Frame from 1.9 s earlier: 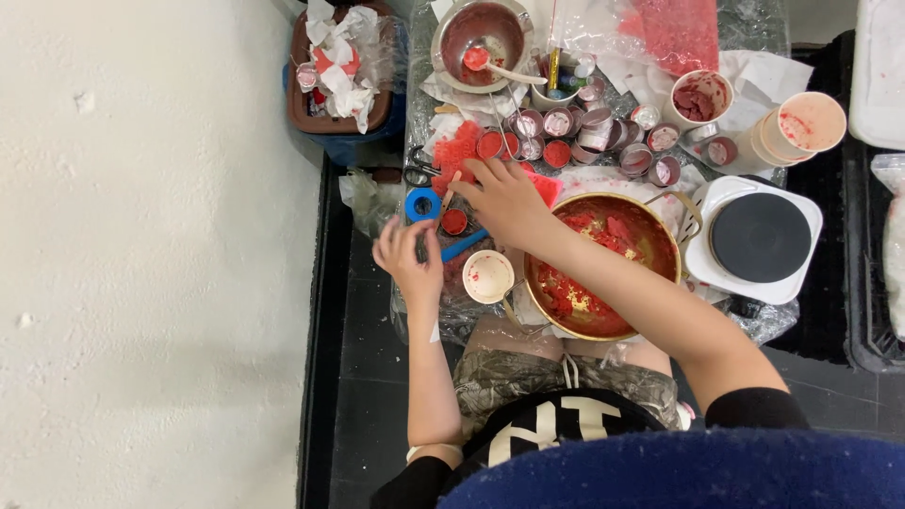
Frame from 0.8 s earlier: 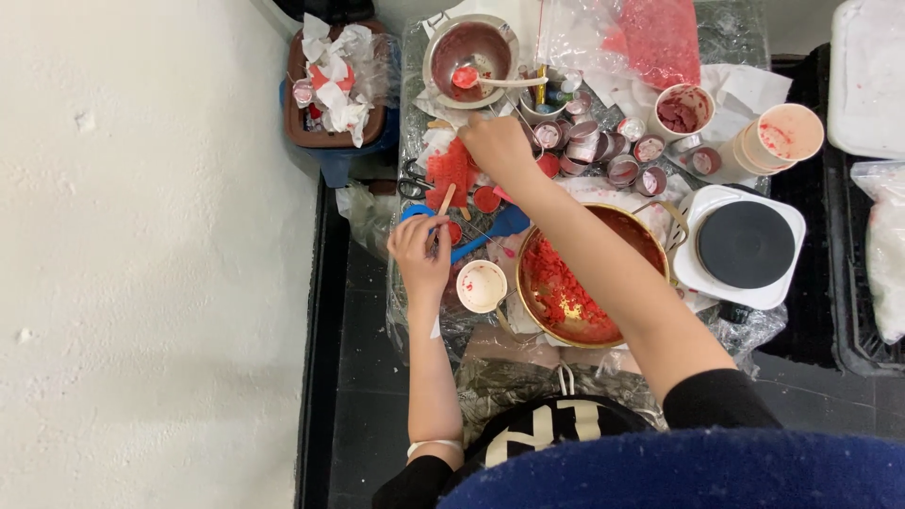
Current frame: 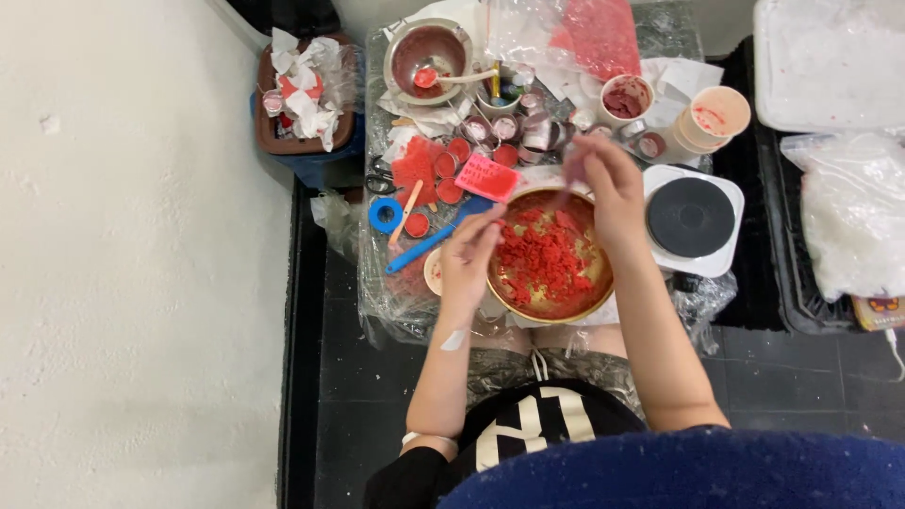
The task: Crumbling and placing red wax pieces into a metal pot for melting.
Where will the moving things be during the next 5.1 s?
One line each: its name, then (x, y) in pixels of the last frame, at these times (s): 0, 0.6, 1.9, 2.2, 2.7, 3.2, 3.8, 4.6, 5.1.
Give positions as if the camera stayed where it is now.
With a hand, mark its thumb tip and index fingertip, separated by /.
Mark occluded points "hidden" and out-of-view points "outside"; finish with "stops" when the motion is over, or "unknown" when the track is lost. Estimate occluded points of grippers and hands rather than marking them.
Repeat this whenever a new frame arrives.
purple tweezers: (573, 167) hidden hidden hidden hidden hidden (571, 241) stops
left hand: (497, 230)/(499, 210) (532, 231)/(536, 218) (544, 238)/(546, 227) (546, 238)/(546, 229) (547, 239)/(547, 231) (538, 236)/(540, 223) (544, 238)/(547, 227) (538, 235)/(544, 227) (538, 233)/(545, 226)
right hand: (588, 159)/(576, 142) (552, 254)/(549, 216) (560, 243)/(560, 235) stops

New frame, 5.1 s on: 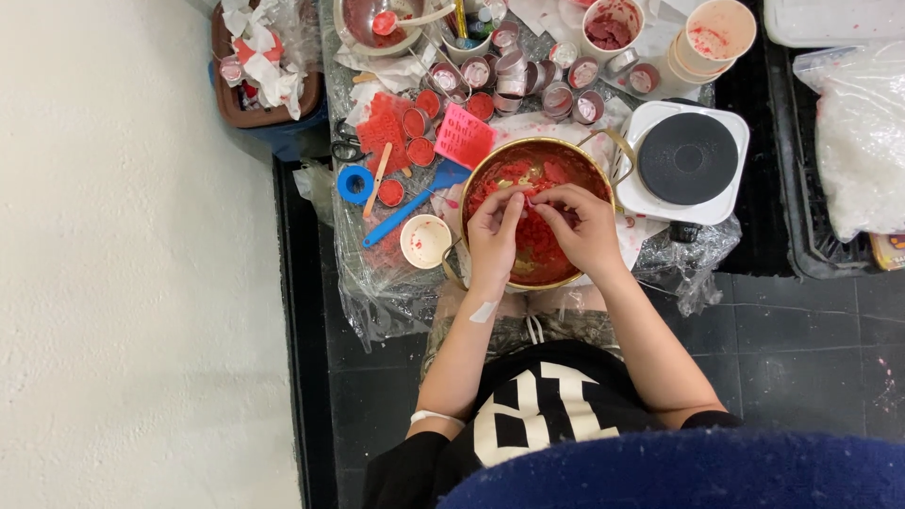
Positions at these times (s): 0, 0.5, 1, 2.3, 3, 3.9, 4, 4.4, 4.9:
purple tweezers: (552, 205) (551, 205) (550, 192) (563, 188) (537, 215) (550, 217) (550, 217) (550, 210) (549, 208)
left hand: (518, 198)/(525, 190) (515, 198)/(524, 188) (513, 201)/(523, 183) (532, 228)/(532, 219) (509, 211)/(513, 195) (519, 212)/(520, 201) (520, 213)/(520, 201) (507, 206)/(505, 183) (518, 213)/(519, 194)
right hand: (542, 208)/(539, 197) (543, 209)/(539, 198) (549, 199)/(547, 191) (569, 187)/(563, 179) (530, 222)/(528, 212) (531, 218)/(533, 209) (531, 217)/(532, 208) (536, 210)/(535, 199) (534, 212)/(534, 206)

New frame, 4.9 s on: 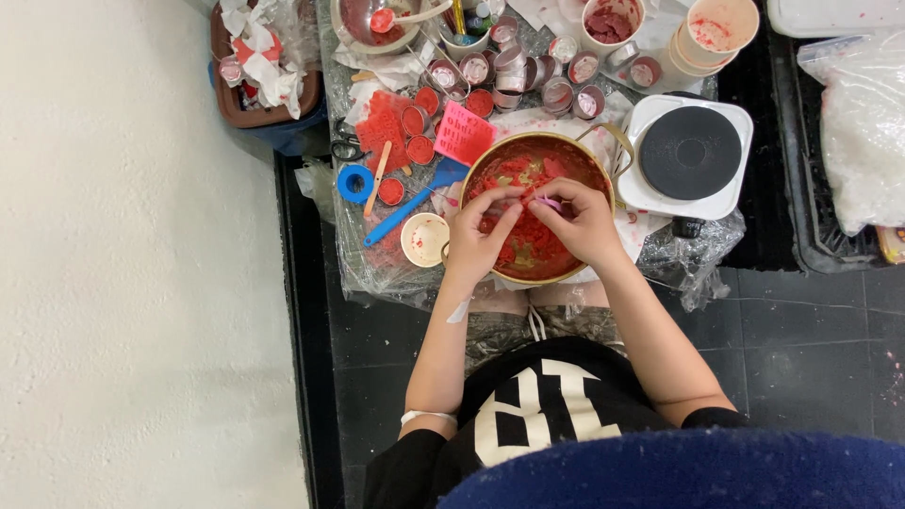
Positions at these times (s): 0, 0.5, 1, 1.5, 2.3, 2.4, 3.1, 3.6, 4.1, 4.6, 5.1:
pink silicone alphabet mold: (464, 133) (464, 133) (464, 133) (464, 133) (461, 144) (472, 156) (526, 182) (526, 180) (524, 177) (521, 178) (514, 183)
purple tweezers: (549, 204) (552, 203) (552, 190) (548, 187) (553, 187) (554, 184) (544, 203) (549, 205) (549, 199) (549, 199) (558, 198)
left hand: (517, 208)/(518, 190) (525, 212)/(521, 195) (512, 221)/(507, 204) (424, 239)/(418, 223) (447, 159)/(439, 145) (449, 171)/(444, 156) (502, 201)/(501, 185) (506, 204)/(505, 188) (507, 205)/(506, 190) (508, 204)/(507, 189) (488, 199)/(489, 185)
right hand: (533, 207)/(534, 201) (536, 205)/(536, 201) (549, 189)/(536, 192) (543, 192)/(533, 183) (534, 192)/(532, 186) (533, 187)/(532, 177) (518, 200)/(526, 179) (526, 194)/(528, 179) (526, 195)/(529, 181) (529, 189)/(533, 180) (541, 195)/(540, 185)

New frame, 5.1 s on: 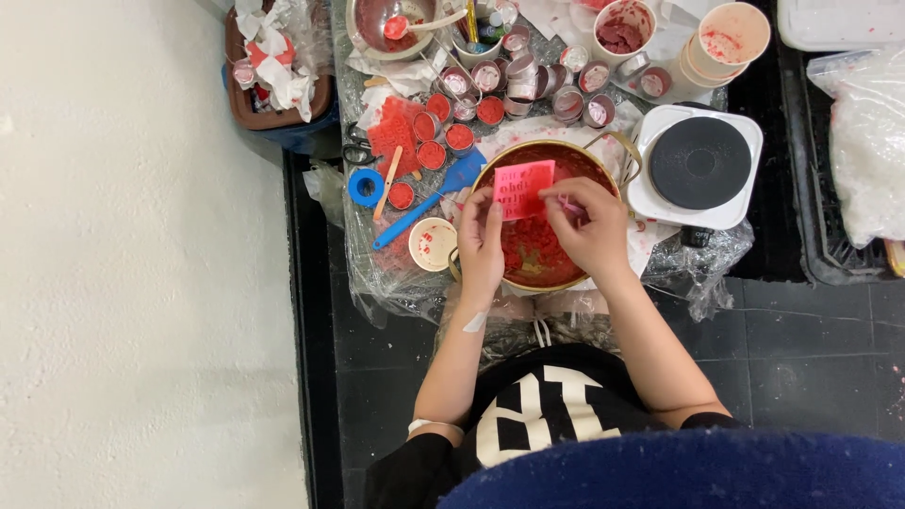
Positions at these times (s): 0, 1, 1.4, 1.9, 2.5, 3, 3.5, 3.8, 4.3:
pink silicone alphabet mold: (523, 189) (531, 193) (525, 190) (525, 197) (531, 200) (533, 203) stops
purple tweezers: (567, 205) (562, 203) (561, 204) hidden hidden hidden hidden hidden (588, 190)
left hand: (497, 205)/(497, 191) (508, 205)/(509, 193) (523, 214)/(521, 194) (522, 217)/(519, 203) (529, 221)/(524, 206) (533, 224)/(528, 209) (532, 224)/(529, 208) (532, 223)/(528, 208) (524, 216)/(523, 204)
right hand: (550, 202)/(548, 192) (538, 199)/(539, 193) (538, 207)/(534, 207) (552, 202)/(548, 203) (553, 214)/(557, 206) (551, 212)/(556, 204) (551, 214)/(554, 206) (555, 210)/(559, 202) (567, 191)/(582, 163)

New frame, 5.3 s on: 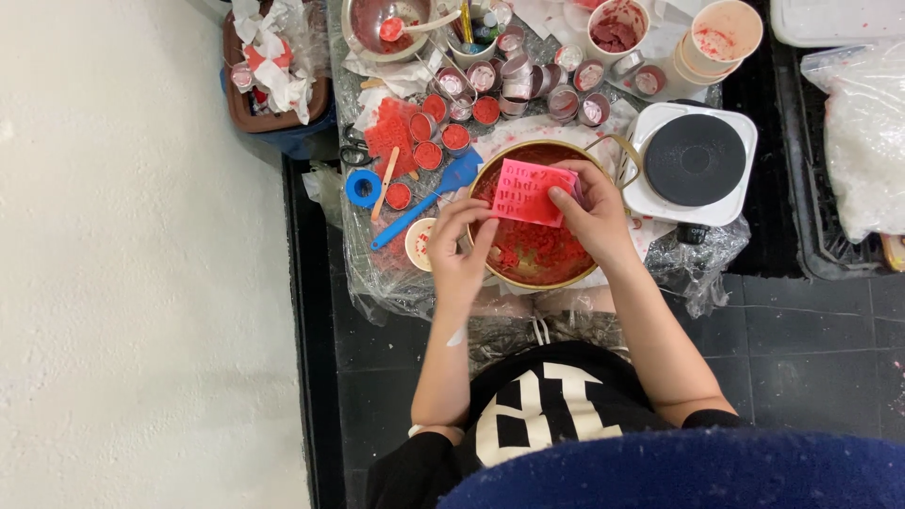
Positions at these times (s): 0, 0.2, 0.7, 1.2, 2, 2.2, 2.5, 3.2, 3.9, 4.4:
pink silicone alphabet mold: (533, 192) (535, 193) (539, 198) (535, 191) (533, 188) (527, 188) (525, 189) (513, 189) (513, 187) (527, 197)
purple tweezers: (578, 189) (579, 188) (580, 187) (591, 197) (568, 202) (574, 192) (570, 191) (558, 207) (553, 207) hidden
left hand: (490, 221)/(486, 213) (447, 236)/(442, 233) (501, 223)/(502, 207) (512, 213)/(514, 200) (518, 214)/(517, 200) (513, 211)/(513, 199) (510, 209)/(508, 196) (522, 210)/(517, 204) (522, 212)/(517, 207) (516, 222)/(505, 193)
right hand: (553, 191)/(553, 173) (557, 186)/(554, 172) (559, 186)/(552, 171) (560, 186)/(581, 159) (545, 195)/(543, 187) (559, 187)/(550, 194) (558, 188)/(550, 195) (533, 208)/(532, 205) (526, 212)/(529, 207) (435, 230)/(440, 222)

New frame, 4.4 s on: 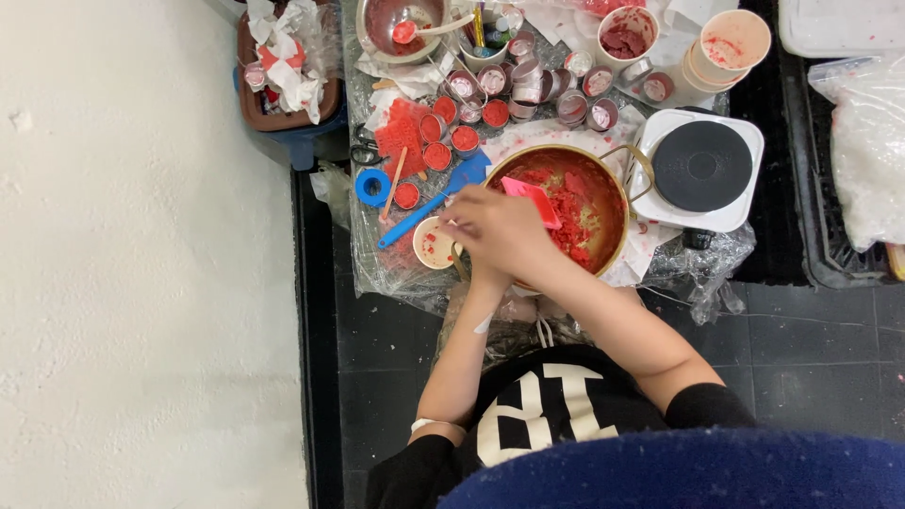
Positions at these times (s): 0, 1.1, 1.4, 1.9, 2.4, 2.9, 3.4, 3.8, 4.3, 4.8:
pink silicone alphabet mold: (534, 202) (550, 187) (525, 200) (529, 208) (529, 217) (534, 221) (535, 219) (534, 225) (531, 237) (531, 234)
purple tweezers: hidden hidden hidden (551, 205) (559, 204) (570, 202) (572, 200) (569, 196) (561, 205) (559, 200)
left hand: (523, 227)/(512, 198) (520, 225)/(533, 209) (505, 208)/(504, 195) (519, 212)/(515, 194) (519, 215)/(523, 198) (523, 218)/(528, 202) (525, 218)/(529, 202) (518, 215)/(524, 195) (529, 218)/(529, 199) (528, 216)/(528, 198)
right hand: (444, 232)/(449, 224) (587, 173)/(579, 172) (544, 211)/(556, 190) (534, 206)/(540, 183) (540, 206)/(542, 189) (548, 208)/(545, 195) (549, 201)/(548, 194) (553, 193)/(551, 201) (543, 208)/(540, 217) (544, 203)/(539, 211)

